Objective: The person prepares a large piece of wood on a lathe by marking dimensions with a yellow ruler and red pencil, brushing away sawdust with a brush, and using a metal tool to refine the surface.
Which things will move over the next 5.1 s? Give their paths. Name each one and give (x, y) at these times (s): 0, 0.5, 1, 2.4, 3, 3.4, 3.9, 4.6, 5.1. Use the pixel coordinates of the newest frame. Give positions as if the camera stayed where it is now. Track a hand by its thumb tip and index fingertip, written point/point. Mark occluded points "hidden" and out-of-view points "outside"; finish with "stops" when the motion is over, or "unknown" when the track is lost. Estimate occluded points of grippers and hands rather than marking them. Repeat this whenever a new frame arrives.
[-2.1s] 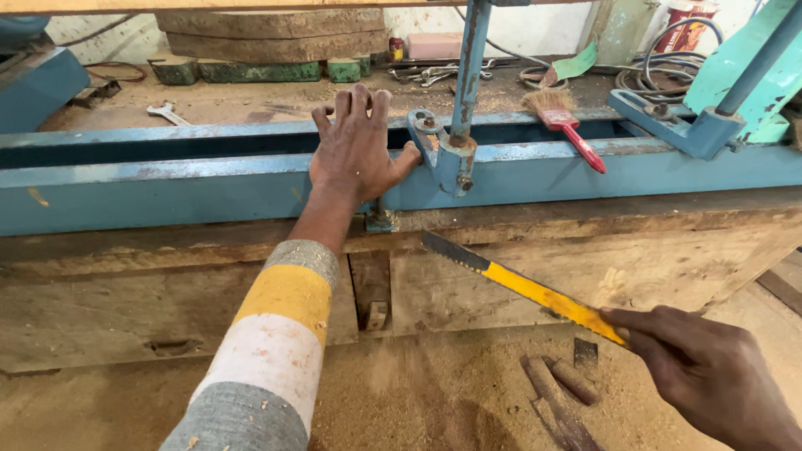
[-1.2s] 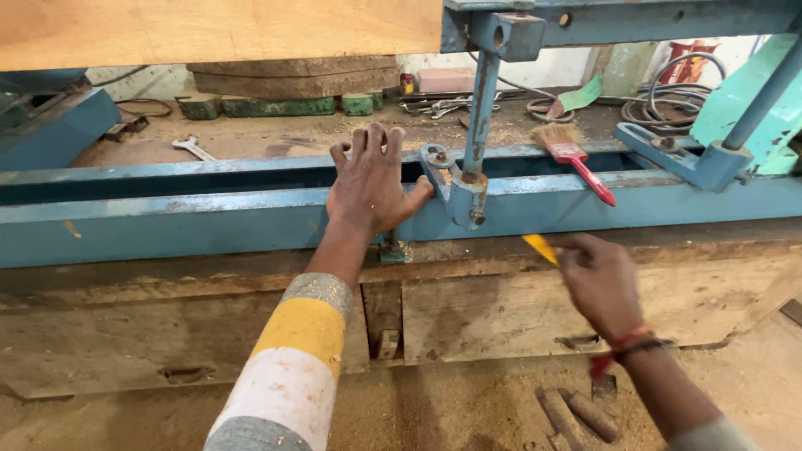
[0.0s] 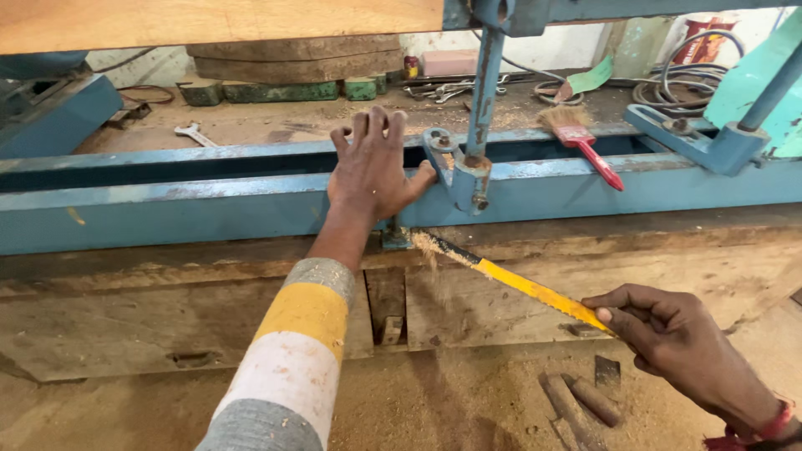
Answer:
yellow hacksaw blade: (520, 284) (580, 294) (743, 254) (532, 324) (487, 253) (414, 174) (400, 175) (399, 185) (398, 185)
red-handled paintbrush: (578, 140) (578, 140) (578, 140) (578, 140) (578, 140) (578, 140) (578, 140) (666, 196) (692, 211)
left hand: (427, 172)/(394, 121) (430, 171)/(396, 120) (426, 168)/(394, 118) (432, 175)/(398, 121) (342, 97)/(380, 120) (352, 85)/(347, 102) (423, 154)/(398, 135) (422, 152)/(399, 139) (422, 154)/(396, 142)
right hand: (601, 310)/(592, 313) (690, 351)/(674, 331) outside (620, 336)/(624, 341) (580, 326)/(570, 315) (427, 218)/(428, 191) (598, 168)/(630, 141) (672, 127)/(698, 148) (688, 204)/(699, 205)

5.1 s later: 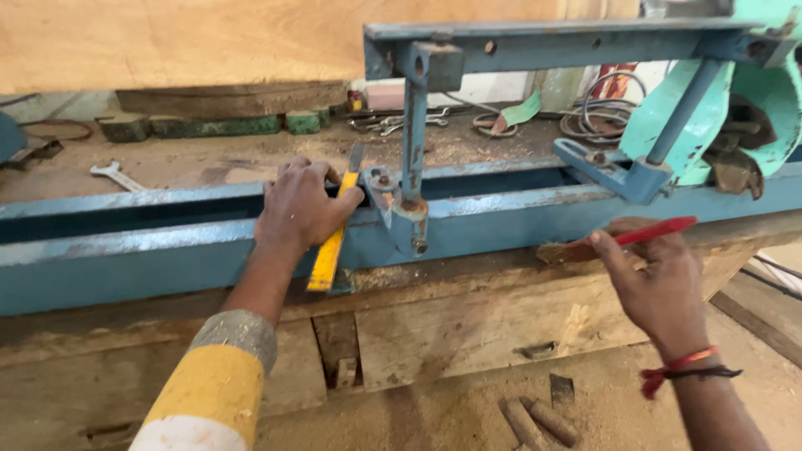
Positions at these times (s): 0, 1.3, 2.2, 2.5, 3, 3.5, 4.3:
red-handled paintbrush: (608, 241) (389, 284) (402, 283) (379, 293) (404, 301) (407, 301) (509, 290)
right hand: (604, 234)/(613, 234) (377, 289)/(367, 283) (369, 301)/(364, 296) (355, 306)/(349, 300) (398, 308)/(392, 304) (425, 301)/(412, 292) (514, 298)/(512, 293)

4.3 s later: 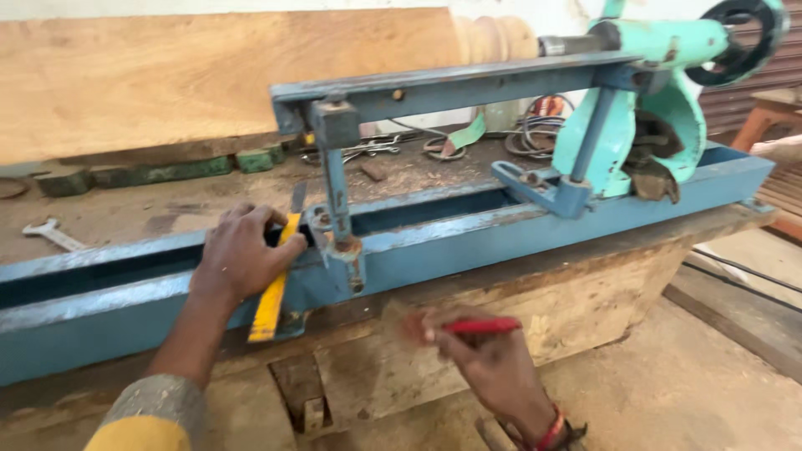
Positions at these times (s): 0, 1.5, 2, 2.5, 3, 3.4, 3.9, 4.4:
red-handled paintbrush: (445, 327) (512, 146) (454, 137) (729, 159) (633, 178) (602, 252) (483, 271) (357, 320)
right hand: (454, 332)/(452, 327) (519, 155)/(529, 150) (446, 157)/(448, 158) (675, 155)/(678, 154) (620, 189)/(615, 186) (595, 251)/(595, 247) (468, 280)/(467, 270) (347, 343)/(332, 341)

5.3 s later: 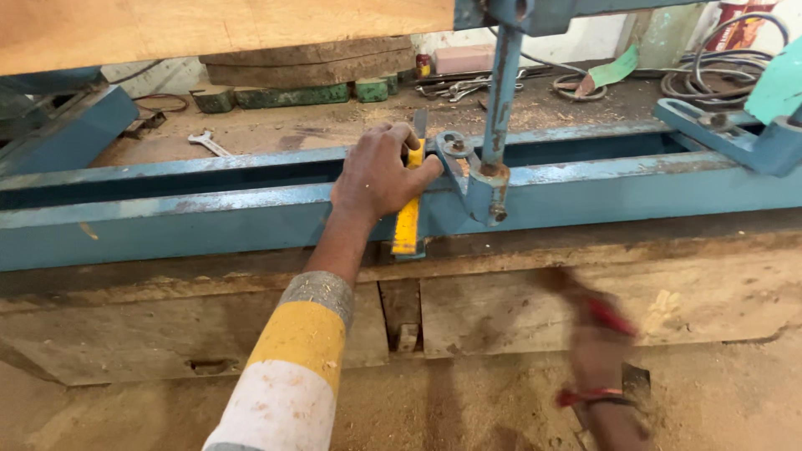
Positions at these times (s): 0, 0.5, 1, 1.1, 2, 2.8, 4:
red-handled paintbrush: (586, 301) (378, 365) (491, 358) (440, 400) (613, 319) (605, 303) (520, 367)
left hand: (439, 163)/(411, 149) (422, 156)/(405, 154) (328, 163)/(337, 167) (334, 242)/(341, 244) (504, 274)/(542, 267) (523, 297)/(551, 262) (518, 285)/(542, 235)
right hand: (576, 297)/(568, 299) (418, 345)/(399, 337) (491, 357)/(485, 357) (452, 386)/(446, 382) (630, 318)/(629, 306) (602, 301)/(590, 281) (521, 337)/(510, 348)

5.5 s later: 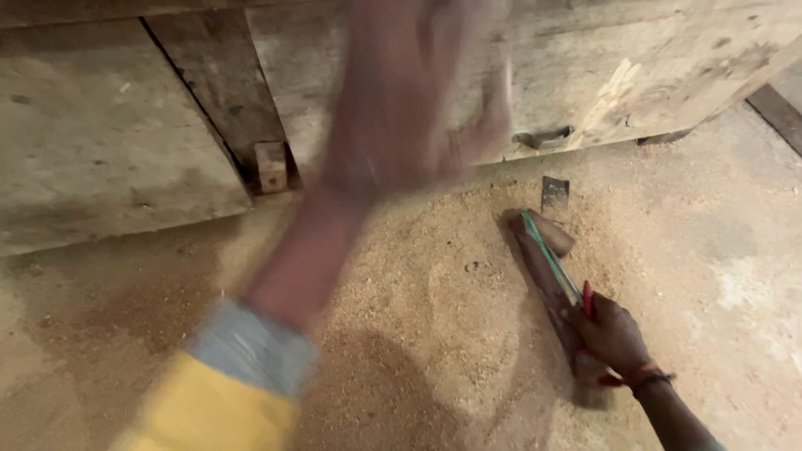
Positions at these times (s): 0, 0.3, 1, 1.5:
red-handled paintbrush: (589, 345) (593, 366) (543, 347) (492, 398)
long maroon sandpaper strips: (555, 291) (562, 298) (536, 331) (514, 325)
right hand: (565, 308)/(581, 317) (573, 317)/(572, 334) (530, 328)/(521, 316) (522, 309)/(520, 291)

